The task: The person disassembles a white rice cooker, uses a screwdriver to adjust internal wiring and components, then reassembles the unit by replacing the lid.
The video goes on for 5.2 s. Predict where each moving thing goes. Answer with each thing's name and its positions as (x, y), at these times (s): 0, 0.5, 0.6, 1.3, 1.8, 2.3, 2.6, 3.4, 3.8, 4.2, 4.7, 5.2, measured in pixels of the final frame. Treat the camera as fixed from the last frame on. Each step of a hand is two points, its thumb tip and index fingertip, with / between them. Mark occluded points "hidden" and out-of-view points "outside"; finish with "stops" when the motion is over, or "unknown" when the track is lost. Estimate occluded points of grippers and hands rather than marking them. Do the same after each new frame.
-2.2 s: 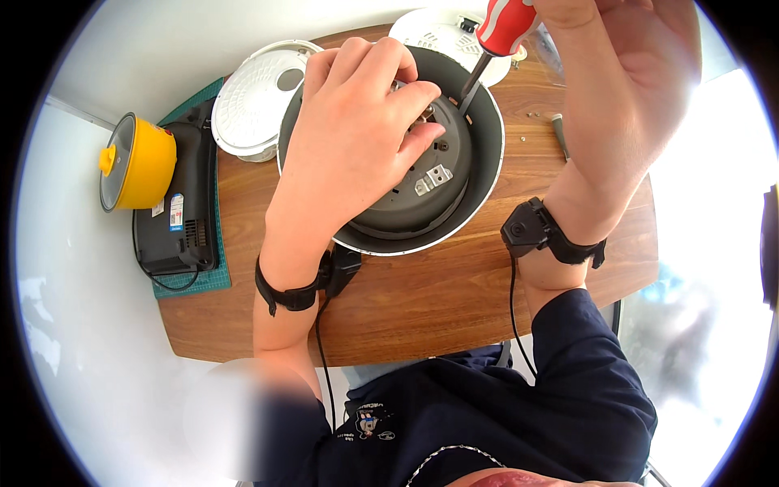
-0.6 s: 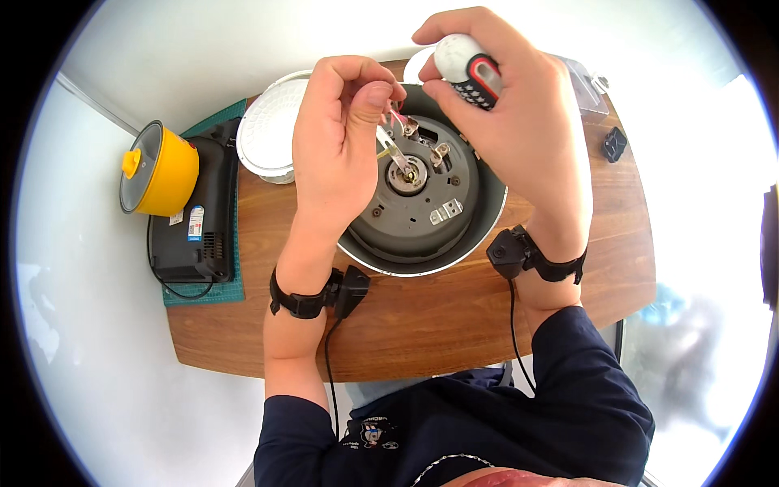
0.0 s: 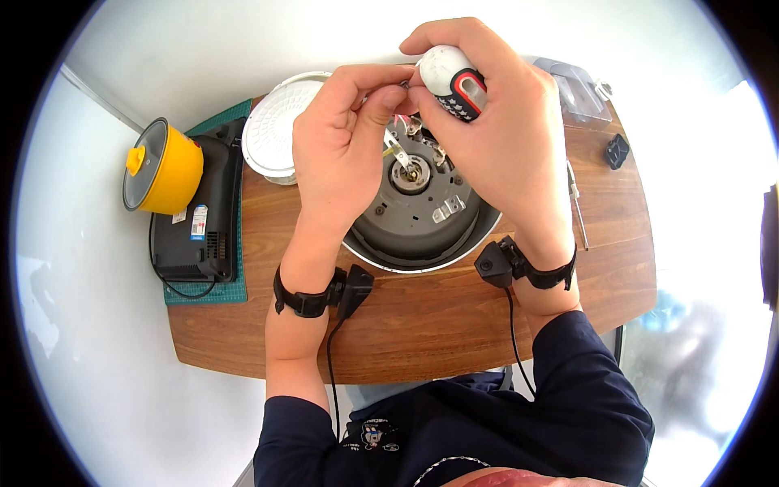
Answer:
red and white flag-pattern screwdriver: (453, 83) (458, 79) (459, 79) (442, 79) (437, 86) (485, 77) (486, 88) (519, 79) (553, 112) (523, 145) (558, 136) (555, 142)
red wire bundle with terminals: (403, 114) (403, 109) (404, 110) (404, 112) (395, 125) (410, 112) (416, 122) (421, 121) stops
left hand: (394, 90)/(404, 75) (401, 95)/(398, 75) (403, 97)/(398, 77) (403, 95)/(397, 81) (393, 92)/(397, 82) (382, 84)/(388, 76) (405, 103)/(399, 90) (387, 91)/(406, 85) (403, 96)/(421, 94) (411, 103)/(428, 104) stops
right hand: (415, 84)/(412, 47) (425, 81)/(422, 41) (430, 81)/(431, 36) (417, 85)/(400, 37) (411, 94)/(390, 38) (438, 89)/(432, 22) (427, 94)/(419, 38) (459, 67)/(469, 12) (542, 119)/(537, 97) (522, 155)/(520, 143) (549, 145)/(549, 130) (551, 150)/(551, 136)

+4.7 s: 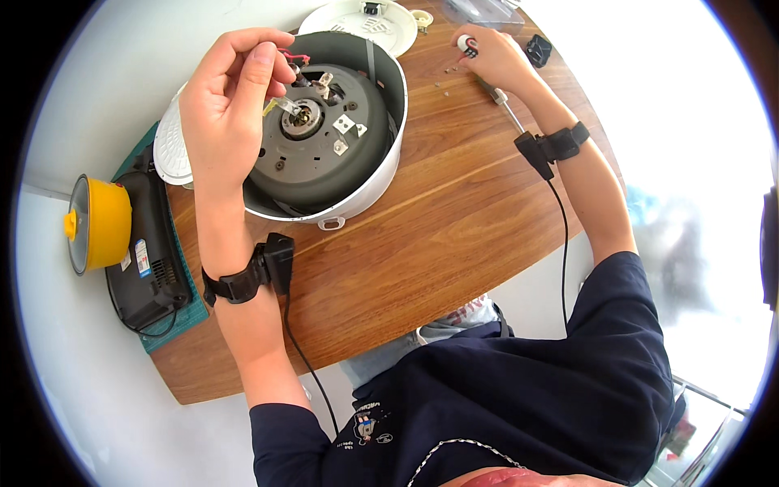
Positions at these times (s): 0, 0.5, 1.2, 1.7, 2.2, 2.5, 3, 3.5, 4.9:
red and white flag-pattern screwdriver: (469, 47) (468, 56) (453, 55) (450, 36) (430, 22) (446, 42) (446, 58) (447, 53) (456, 52)
red wire bundle with terminals: (293, 62) (295, 64) (296, 59) (289, 59) (288, 57) (290, 58) (290, 61) (293, 62) (308, 67)
left hand: (270, 48)/(290, 43) (273, 47)/(292, 42) (273, 46)/(292, 40) (272, 49)/(290, 46) (263, 53)/(281, 51) (266, 54)/(282, 52) (267, 54)/(284, 51) (277, 55)/(293, 54) (295, 60)/(308, 59)
right hand: (462, 60)/(458, 45) (466, 64)/(462, 50) (457, 63)/(452, 51) (452, 43)/(445, 29) (423, 27)/(426, 19) (450, 54)/(448, 42) (453, 70)/(446, 55) (448, 65)/(440, 52) (458, 62)/(453, 45)

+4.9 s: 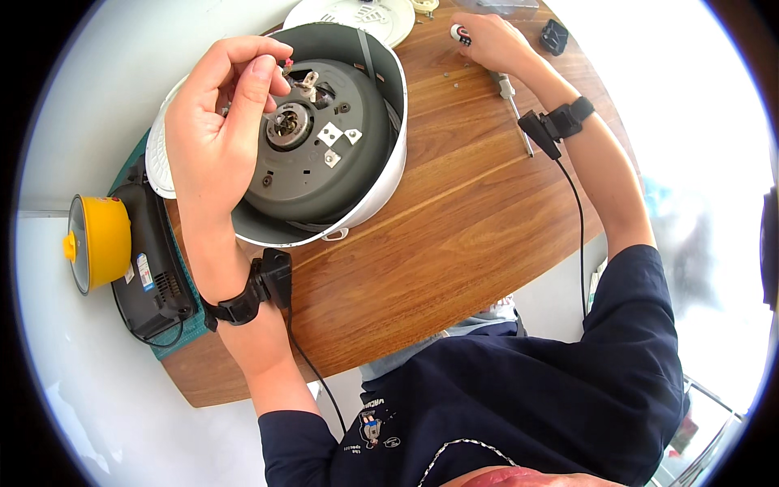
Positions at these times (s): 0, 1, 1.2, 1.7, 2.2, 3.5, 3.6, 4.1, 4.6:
red and white flag-pattern screwdriver: (461, 35) (449, 44) (452, 45) (457, 13) (431, 2) (463, 2) (467, 4) (419, 20) (398, 28)
red wire bundle with terminals: (286, 65) (285, 59) (290, 59) (281, 65) (289, 61) (290, 64) (297, 57) (310, 76) (320, 78)
small metal screw: hidden hidden hidden hidden hidden hidden hidden (359, 49) (341, 61)
left hand: (269, 59)/(286, 55) (265, 53)/(286, 44) (271, 56)/(289, 47) (271, 54)/(285, 50) (273, 55)/(285, 52) (274, 61)/(284, 55) (279, 57)/(289, 54) (298, 68)/(305, 58) (303, 72)/(307, 60)
right hand: (464, 45)/(457, 28) (446, 55)/(443, 39) (447, 56)/(444, 40) (462, 19)/(459, 9) (436, 4)/outside (434, 18)/(432, 3) (434, 25)/(432, 8) (374, 52)/(367, 27) (357, 60)/(346, 36)

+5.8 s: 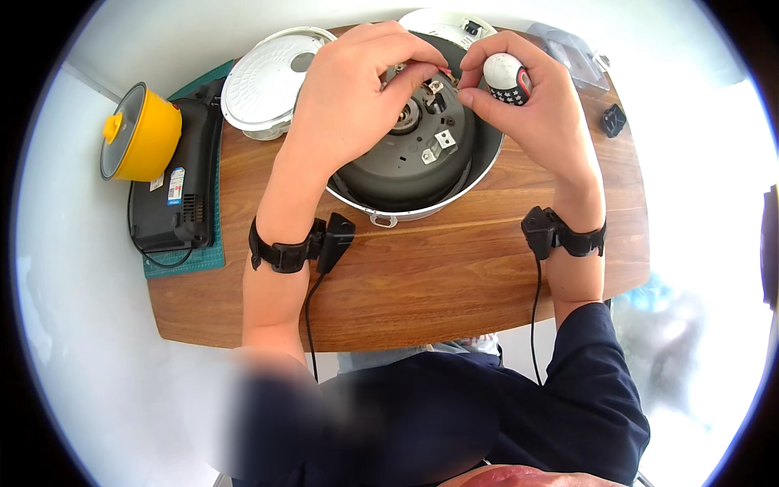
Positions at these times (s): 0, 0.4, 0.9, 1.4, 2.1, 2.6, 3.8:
red and white flag-pattern screwdriver: (508, 80) (503, 77) (507, 72) (501, 72) (502, 78) (494, 74) (558, 46)
small metal screw: (456, 86) (446, 73) (450, 64) (443, 66) (440, 81) (441, 77) (431, 76)
left hand: (428, 70)/(435, 67) (411, 62)/(424, 54) (420, 65)/(430, 59) (419, 65)/(435, 61) (429, 83)/(441, 71) (417, 86)/(429, 74) (416, 76)/(422, 71)
right hand: (467, 94)/(469, 72) (455, 79)/(465, 56) (457, 68)/(472, 50) (453, 65)/(469, 48) (448, 83)/(463, 56) (453, 74)/(460, 53) (682, 19)/(644, 24)

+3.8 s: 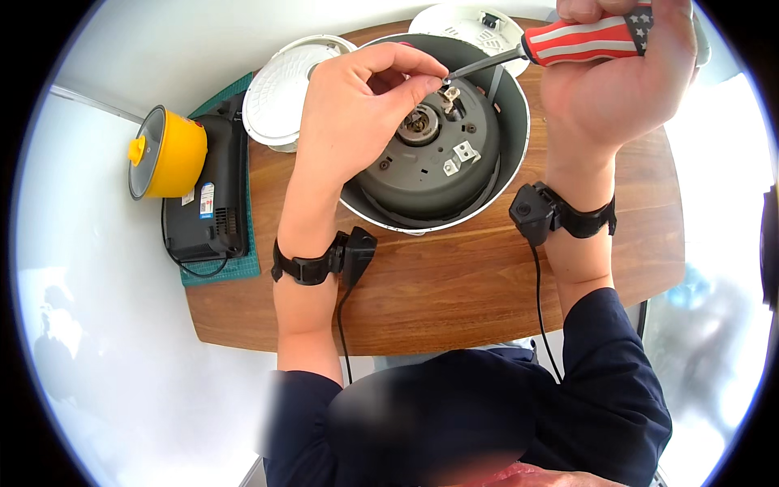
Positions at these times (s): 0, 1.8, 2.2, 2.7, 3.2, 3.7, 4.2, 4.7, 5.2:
red and white flag-pattern screwdriver: (572, 43) (476, 61) (486, 70) (406, 98) (427, 60) (442, 35) (452, 43) (454, 54) (434, 61)
red wire bundle with terminals: (441, 83) (438, 92) (446, 90) (445, 87) (447, 83) (452, 81) (463, 79) (465, 86) (441, 88)
small metal screw: (447, 80) (489, 104) (493, 117) (462, 138) (463, 129) (465, 116) (469, 123) (464, 127) (435, 122)
left hand: (431, 82)/(436, 76) (425, 89)/(432, 75) (432, 87)/(440, 75) (432, 83)/(438, 67) (435, 78)/(443, 63) (448, 78)/(454, 64) (452, 70)/(455, 63) (458, 76)/(463, 68) (444, 91)/(448, 76)

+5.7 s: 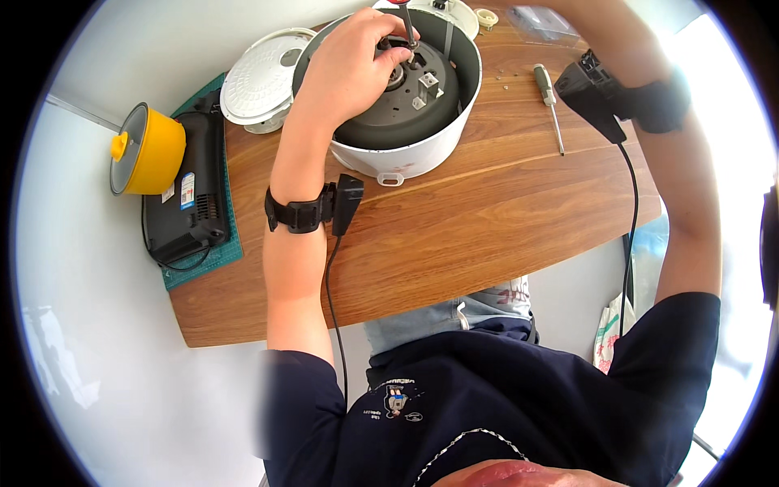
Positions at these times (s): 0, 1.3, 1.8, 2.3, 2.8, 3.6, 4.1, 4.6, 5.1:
red and white flag-pattern screwdriver: (402, 6) (401, 11) (406, 7) (397, 5) (413, 5) outside outside outside outside

